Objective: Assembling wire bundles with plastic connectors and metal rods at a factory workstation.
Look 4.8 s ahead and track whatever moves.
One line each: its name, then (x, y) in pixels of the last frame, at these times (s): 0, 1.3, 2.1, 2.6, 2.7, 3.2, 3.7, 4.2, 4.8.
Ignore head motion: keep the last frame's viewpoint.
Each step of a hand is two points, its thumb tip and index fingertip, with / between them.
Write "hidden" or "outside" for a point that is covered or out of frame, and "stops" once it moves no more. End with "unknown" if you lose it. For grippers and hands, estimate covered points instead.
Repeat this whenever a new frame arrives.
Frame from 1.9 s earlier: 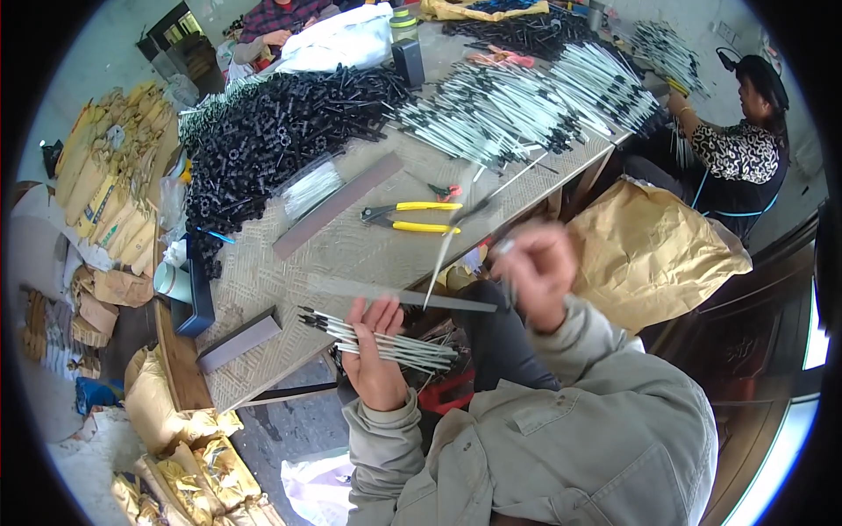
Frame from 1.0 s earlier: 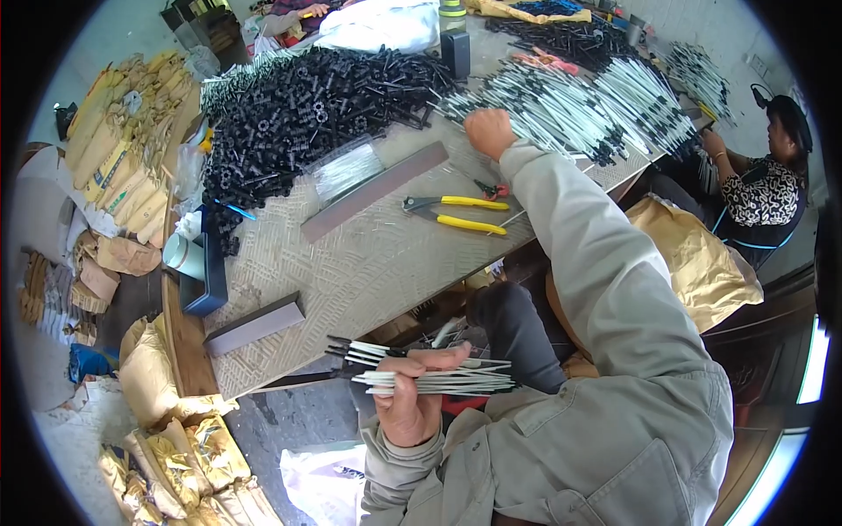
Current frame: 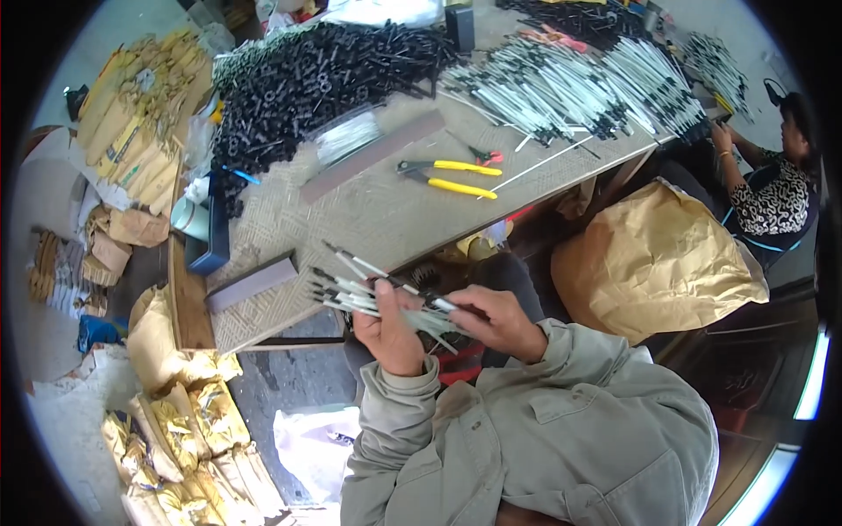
bundle of white rods with black connectors: (388, 309) (427, 319) (372, 326) (415, 304) (417, 304) (427, 303) (369, 316) (412, 420) (393, 292)
white rod with black connectors: hidden (554, 40) (378, 279) hidden hidden hidden hidden hidden hidden
left hand: (379, 287)/(382, 273) (426, 303)/(435, 287) (364, 308)/(366, 288) (445, 324)/(445, 306) (448, 321)/(448, 306) (454, 330)/(460, 318) (391, 319)/(406, 282) (419, 476)/(457, 468) (430, 332)/(438, 308)
right hand: (460, 310)/(455, 294) (559, 62)/(556, 61) (441, 316)/(434, 296) (425, 324)/(423, 308) (427, 324)/(426, 311) (428, 335)/(408, 308) (454, 352)/(402, 381) (491, 397)/(378, 329) (396, 278)/(355, 254)

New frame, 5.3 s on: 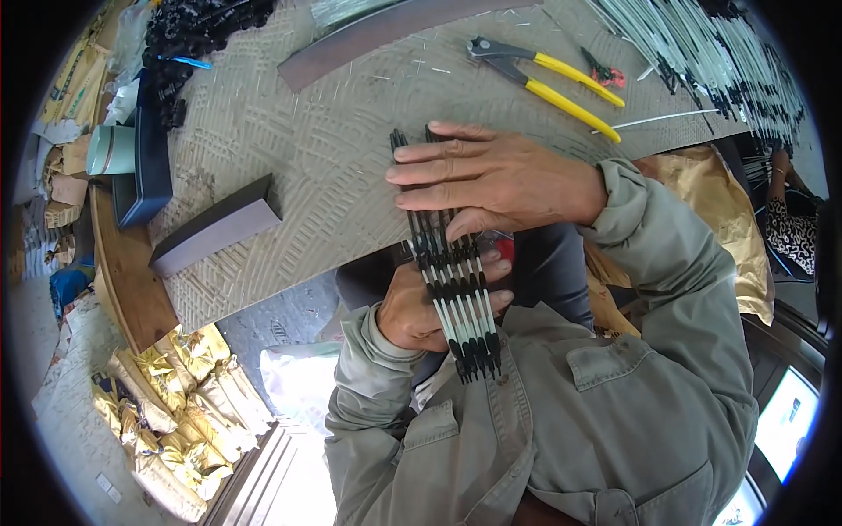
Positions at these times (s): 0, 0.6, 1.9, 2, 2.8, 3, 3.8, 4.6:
bundle of white rods with black connectors: (450, 263) (435, 253) (447, 190) (456, 195) (451, 211) (458, 216) stops
thin metal wire: hidden hidden hidden hidden outside (579, 157) (527, 246) (522, 278)
left hand: (480, 318)/(507, 292) (471, 284)/(488, 273) (492, 251)/(504, 220) (496, 254)/(509, 223) (484, 255)/(493, 219) (481, 251)/(490, 224) (487, 253)/(500, 225) (475, 260)/(474, 239)
right hand: (462, 239)/(406, 202) (443, 233)/(405, 202) outside outside (462, 7)/outside (596, 171)/(591, 152) (582, 235)/(576, 228) (548, 265)/(540, 262)

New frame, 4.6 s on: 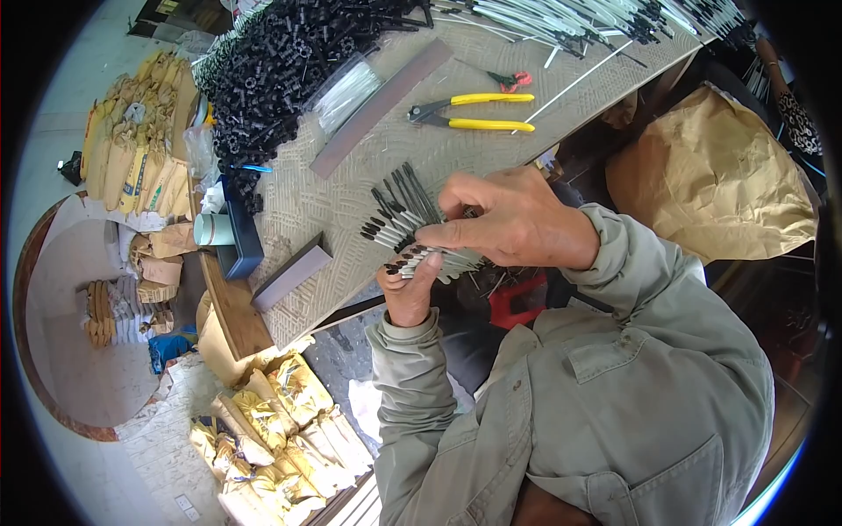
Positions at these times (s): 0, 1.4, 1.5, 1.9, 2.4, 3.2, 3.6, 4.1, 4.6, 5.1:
thin metal wire: (432, 247) (431, 257) (431, 257) (431, 260) (429, 262) (421, 262) (422, 261) (419, 264) (401, 273) (414, 276)
left hand: (435, 253)/(430, 240) (435, 257)/(431, 245) (434, 257)/(431, 245) (427, 262)/(429, 242) (427, 265)/(431, 241) (399, 270)/(429, 231) (399, 285)/(418, 233) (376, 277)/(426, 241) (388, 269)/(428, 236) (431, 281)/(439, 235)
right hand: (461, 238)/(430, 233) (467, 234)/(437, 237) (467, 235)/(437, 238) (461, 245)/(435, 242) (462, 253)/(439, 247) (457, 254)/(437, 247) (466, 253)/(436, 246) (458, 258)/(434, 249) (453, 261)/(417, 258) (475, 259)/(405, 259)

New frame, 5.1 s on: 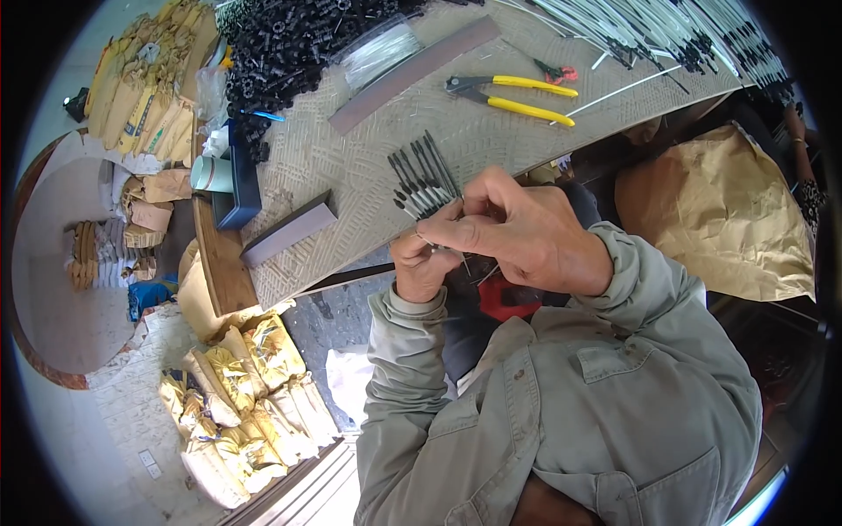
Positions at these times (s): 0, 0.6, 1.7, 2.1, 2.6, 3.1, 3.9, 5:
thin metal wire: (435, 249) hidden (464, 230) (451, 196) hidden hidden hidden (441, 204)
thin metal wire: hidden hidden hidden hidden (383, 57) hidden hidden (427, 150)
left hand: (448, 258)/(459, 211) (432, 241)/(439, 205) (469, 242)/(471, 216) (465, 236)/(464, 204) (453, 222)/(459, 213) (458, 215)/(462, 205) (452, 215)/(461, 204) (458, 221)/(466, 208)
right hand: (500, 242)/(432, 229) (491, 236)/(419, 226) (372, 93)/(365, 92) (372, 60)/(373, 57) (387, 62)/(394, 64) unknown

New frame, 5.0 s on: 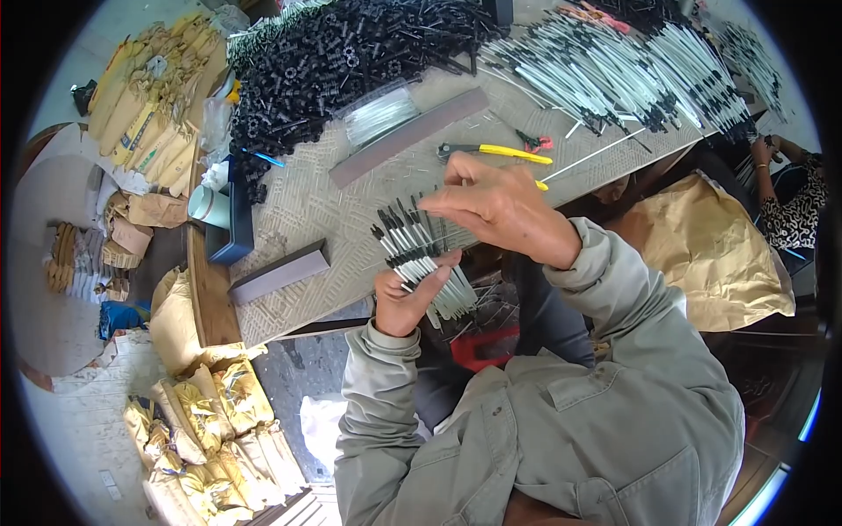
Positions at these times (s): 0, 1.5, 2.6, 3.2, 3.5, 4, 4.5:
thin metal wire: (428, 256) (429, 253) (422, 259) (421, 265) (413, 277) stops
thin metal wire: (422, 208) (408, 214) (401, 219) (394, 223) (389, 234) (388, 240) (381, 237)
left hand: (442, 272)/(450, 261) (443, 275)/(448, 263) (448, 280)/(455, 262) (447, 281)/(454, 262) (444, 291)/(451, 270) stops
right hand: (443, 213)/(435, 205) (424, 220)/(407, 213) (411, 227)/(403, 217) (407, 227)/(393, 219) (408, 240)/(392, 237) (404, 242)/(405, 233) (404, 242)/(389, 235)

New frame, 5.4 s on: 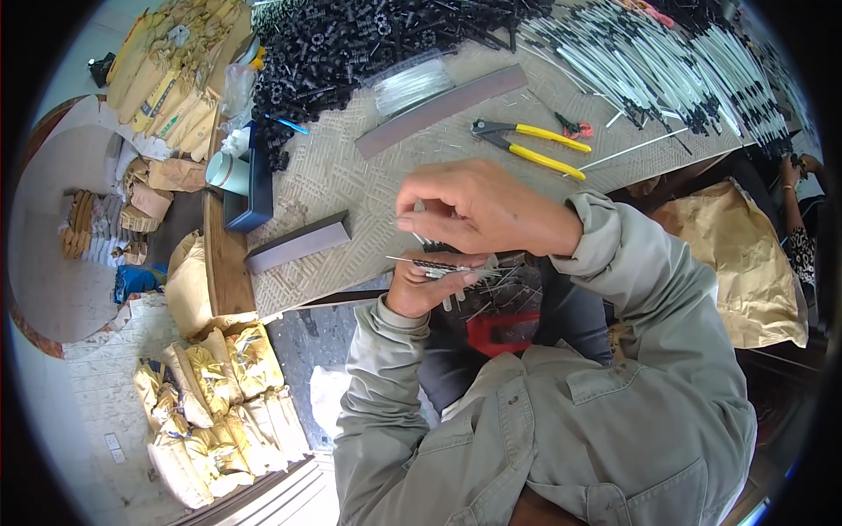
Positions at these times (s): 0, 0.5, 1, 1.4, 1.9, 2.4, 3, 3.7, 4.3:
bundle of white rods with black connectors: (447, 262) (455, 236) (456, 258) (460, 263) (461, 266) (448, 250) (457, 266) (464, 269) (463, 269)
thin metal wire: (441, 264) (479, 276) (492, 319) (487, 323) (488, 319) (470, 300) (485, 327) (487, 310) (494, 325)
thin metal wire: (400, 220) (452, 221) (482, 288) (484, 284) (482, 275) (459, 249) (477, 291) (469, 276) (478, 296)
left hand: (471, 281)/(480, 259) (484, 281)/(492, 260) (492, 312)/(496, 284) (482, 316)/(493, 285) (478, 310)/(489, 284) (474, 302)/(481, 281) (489, 314)/(493, 284) (432, 339)/(421, 252) (440, 300)/(461, 226)
right hand: (414, 228)/(423, 213) (493, 220)/(466, 186) (471, 257)/(435, 238) (462, 222)/(443, 213) (446, 202)/(433, 196) (489, 238)/(452, 199) (458, 256)/(425, 226) (448, 221)/(418, 186) (428, 109)/(423, 107)

